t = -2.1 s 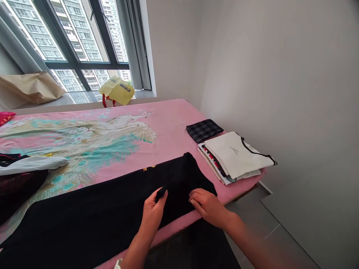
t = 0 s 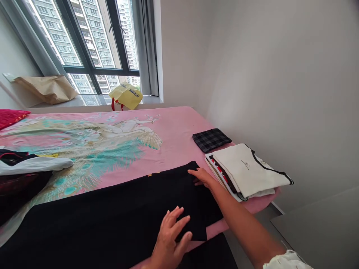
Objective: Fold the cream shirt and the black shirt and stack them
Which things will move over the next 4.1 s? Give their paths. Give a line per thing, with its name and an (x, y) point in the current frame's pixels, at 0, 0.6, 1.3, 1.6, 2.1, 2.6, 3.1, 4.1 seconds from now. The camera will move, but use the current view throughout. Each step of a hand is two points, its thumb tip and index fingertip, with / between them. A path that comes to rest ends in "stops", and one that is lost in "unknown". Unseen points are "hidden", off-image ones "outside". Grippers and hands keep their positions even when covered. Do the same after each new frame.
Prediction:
black T-shirt with orange print: (121, 220) (122, 221) (119, 223) (113, 227) (111, 240) (112, 240) (111, 244) (104, 247)
left hand: (186, 232)/(189, 216) (147, 195)/(150, 189) (152, 190)/(150, 179) (155, 212)/(156, 194) (154, 251)/(160, 231) (154, 252)/(155, 230) (148, 239)/(160, 224) (147, 237)/(157, 226)
right hand: (189, 171)/(192, 170) (190, 171)/(191, 169) (191, 169)/(192, 168) (193, 168)/(193, 169) (215, 244)/(201, 233) (207, 230)/(202, 225) (209, 228)/(203, 225) (210, 240)/(203, 239)

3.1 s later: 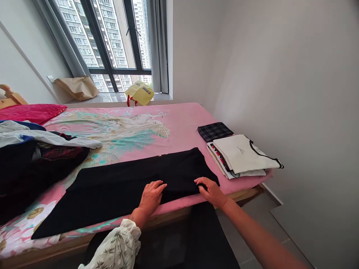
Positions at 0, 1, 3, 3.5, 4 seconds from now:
black T-shirt with orange print: (135, 188) (130, 191) (149, 191) (153, 195) (150, 189)
left hand: (158, 192)/(166, 185) (157, 192)/(164, 187) (71, 173)/(80, 173) unknown
right hand: (201, 187)/(197, 185) (202, 198)/(197, 196) (191, 155)/(191, 155) (191, 151)/(191, 151) (192, 153)/(192, 151)

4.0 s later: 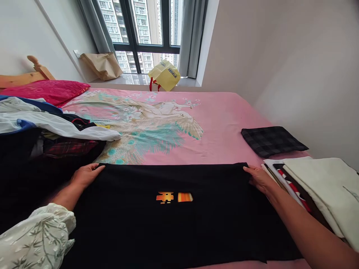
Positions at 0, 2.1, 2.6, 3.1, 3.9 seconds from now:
black T-shirt with orange print: (177, 213) (163, 205) (169, 223) (170, 219) (165, 222)
right hand: (241, 168)/(240, 165) (288, 245)/(286, 233) (286, 251)/(289, 247) (269, 250)/(265, 245) (260, 257)/(259, 235)

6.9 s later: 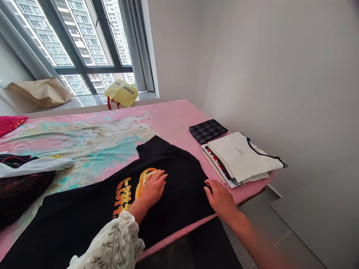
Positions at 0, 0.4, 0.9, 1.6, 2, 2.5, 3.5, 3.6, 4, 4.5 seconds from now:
black T-shirt with orange print: (126, 203) (126, 203) (134, 201) (123, 201) (127, 220) (121, 226) (124, 213) (124, 215) (123, 216) (120, 218)
left hand: (164, 181)/(166, 174) (172, 188)/(170, 175) (136, 188)/(138, 179) (46, 221)/(60, 212) (38, 236)/(51, 227) unknown
right hand: (205, 188)/(203, 184) (172, 180)/(170, 177) (161, 148)/(164, 143) (165, 139)/(163, 137) (184, 196)/(185, 185) (202, 209)/(194, 213) (189, 154)/(188, 157) (185, 155)/(187, 160) (185, 157)/(187, 159) (189, 151)/(191, 149)

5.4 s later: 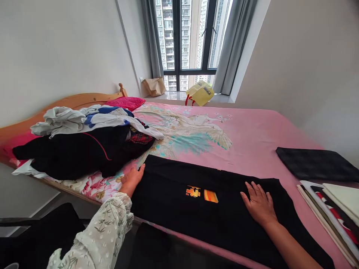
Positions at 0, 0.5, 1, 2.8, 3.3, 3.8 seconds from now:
left hand: (143, 165)/(136, 169) (138, 175)/(145, 168) (142, 168)/(148, 168) unknown
right hand: (243, 193)/(247, 183) (244, 193)/(247, 185) (219, 193)/(214, 188) (215, 218)/(223, 199) stops

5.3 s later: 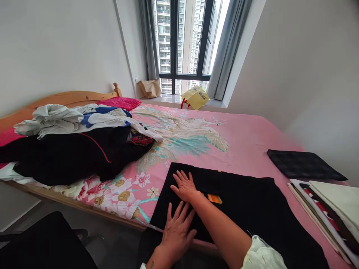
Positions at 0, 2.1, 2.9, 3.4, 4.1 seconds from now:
black T-shirt with orange print: (230, 213) hidden (272, 209) (271, 207) (274, 210)
left hand: (192, 231)/(197, 209) (276, 226)/(272, 204) (268, 243)/(277, 237) (281, 245)/(283, 236) (281, 263)/(298, 259)

